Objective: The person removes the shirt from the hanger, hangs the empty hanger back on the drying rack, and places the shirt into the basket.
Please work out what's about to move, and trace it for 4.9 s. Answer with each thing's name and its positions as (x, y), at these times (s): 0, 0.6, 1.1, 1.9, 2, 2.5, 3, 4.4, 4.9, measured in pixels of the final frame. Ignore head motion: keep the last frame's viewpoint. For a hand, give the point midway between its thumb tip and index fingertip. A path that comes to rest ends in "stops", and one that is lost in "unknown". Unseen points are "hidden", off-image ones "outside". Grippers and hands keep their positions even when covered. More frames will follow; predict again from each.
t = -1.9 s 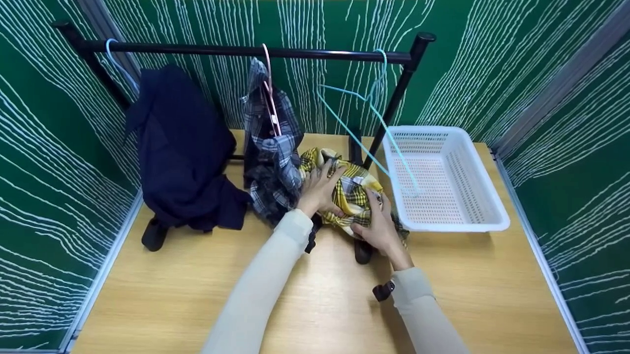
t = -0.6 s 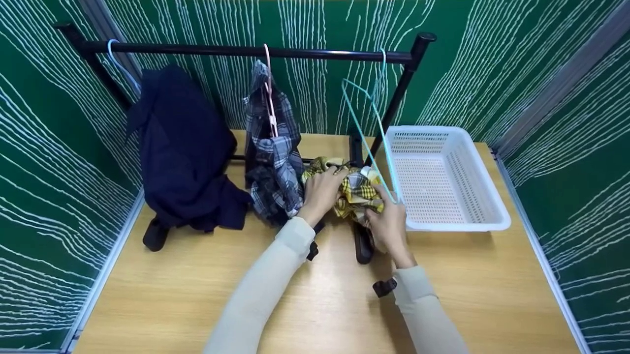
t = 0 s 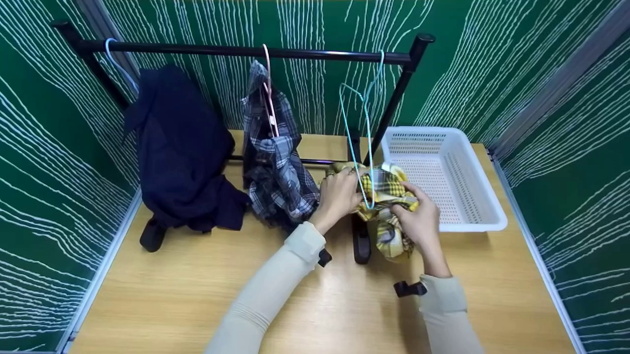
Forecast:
yellow plaid shirt: (379, 197) (431, 191) (473, 167) (449, 175) (445, 181) (434, 186) (432, 185) (443, 189) (439, 191)
left hand: (373, 180) (423, 175) (465, 160) (448, 184) (444, 190) (438, 199) (437, 197) (365, 188) (382, 181)
right hand: (411, 193) (466, 186) (513, 153) (486, 170) (481, 175) (464, 193) (461, 191) (398, 168) (425, 167)

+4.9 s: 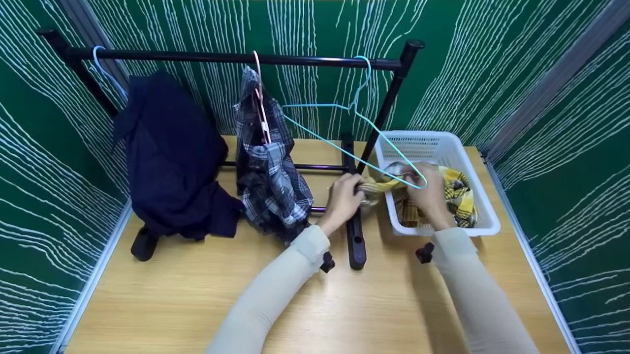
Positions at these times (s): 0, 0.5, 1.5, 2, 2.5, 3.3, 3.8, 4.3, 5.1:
left hand: (377, 186) (426, 185) (427, 216) (428, 215) (403, 209) (345, 157) (291, 119) (258, 96) (261, 80)
right hand: (419, 171) (465, 164) (456, 214) (456, 209) (467, 191) (449, 171) (415, 166) (385, 164) (351, 174)

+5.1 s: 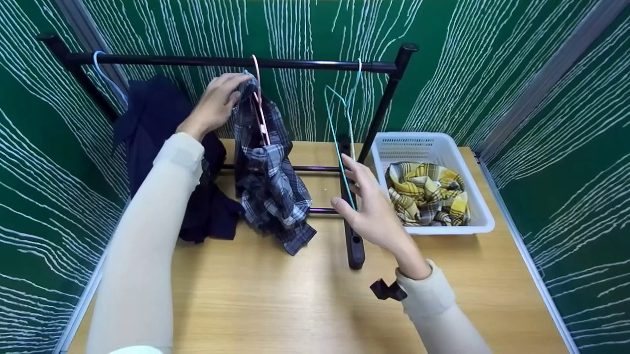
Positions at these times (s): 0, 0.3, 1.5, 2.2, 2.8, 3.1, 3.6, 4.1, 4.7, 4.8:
dark grey plaid shirt: (268, 171) (268, 171) (287, 170) (292, 165) (298, 161) (303, 162) (309, 176) (308, 181) stops
pink hanger: (262, 116) (262, 116) (271, 121) (272, 117) (279, 108) (287, 111) (299, 129) (306, 135) (302, 138) (299, 142)
left hand: (259, 84) (265, 88) (258, 103) (257, 99) (257, 86) (263, 87) (275, 106) (281, 114) (269, 128) (270, 131)
right hand: (349, 174) (344, 177) (356, 163) (364, 158) (383, 149) (389, 139) (376, 145) (367, 161) stops

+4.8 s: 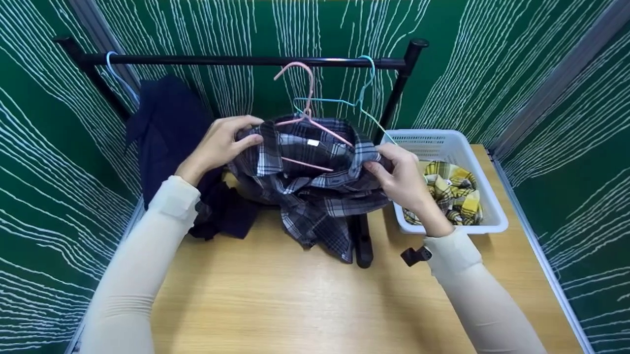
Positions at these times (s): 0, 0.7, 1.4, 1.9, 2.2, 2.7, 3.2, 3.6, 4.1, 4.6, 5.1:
pink hanger: (306, 140) (308, 144) (309, 146) (307, 149) stops
left hand: (278, 129) (299, 127) (314, 122) (319, 123) (315, 123) (309, 124) (309, 127) stops
right hand: (378, 158) (376, 161) (375, 164) (371, 165) (375, 167) (393, 173) (402, 177) (402, 156) (394, 174) (394, 183) (393, 180)

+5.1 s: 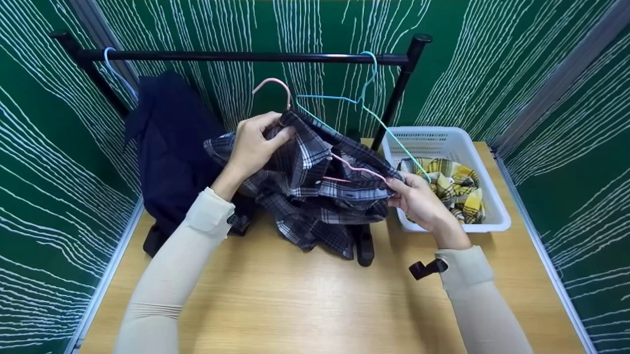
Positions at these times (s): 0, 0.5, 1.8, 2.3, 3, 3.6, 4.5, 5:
pink hanger: (304, 149) (303, 149) (304, 151) (308, 154) (314, 156) (327, 155) (356, 151) (370, 148)
left hand: (305, 125) (304, 124) (307, 125) (313, 129) (320, 132) (322, 136) (318, 136) (313, 135)
right hand: (395, 178) (391, 178) (376, 154) (358, 163) (364, 165) (383, 165) (415, 164) (427, 164)

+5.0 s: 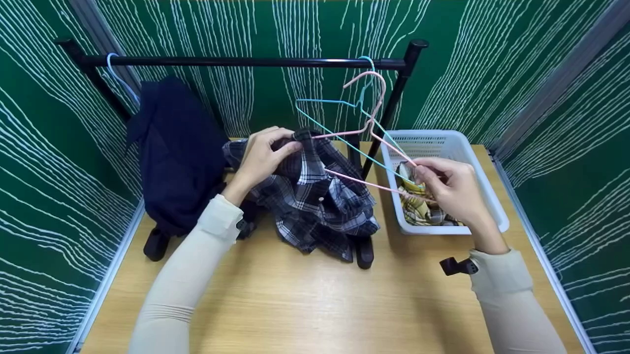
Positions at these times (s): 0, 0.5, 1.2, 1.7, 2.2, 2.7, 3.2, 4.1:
pink hanger: (368, 151) (374, 151) (379, 144) (379, 141) (382, 141) (382, 143) (378, 143) (364, 122)
left hand: (312, 139) (302, 138) (297, 154) (304, 172) (296, 142) (270, 64) (262, 53) (258, 62)
right hand: (425, 167) (433, 167) (446, 165) (443, 163) (444, 163) (446, 165) (442, 166) (419, 146)

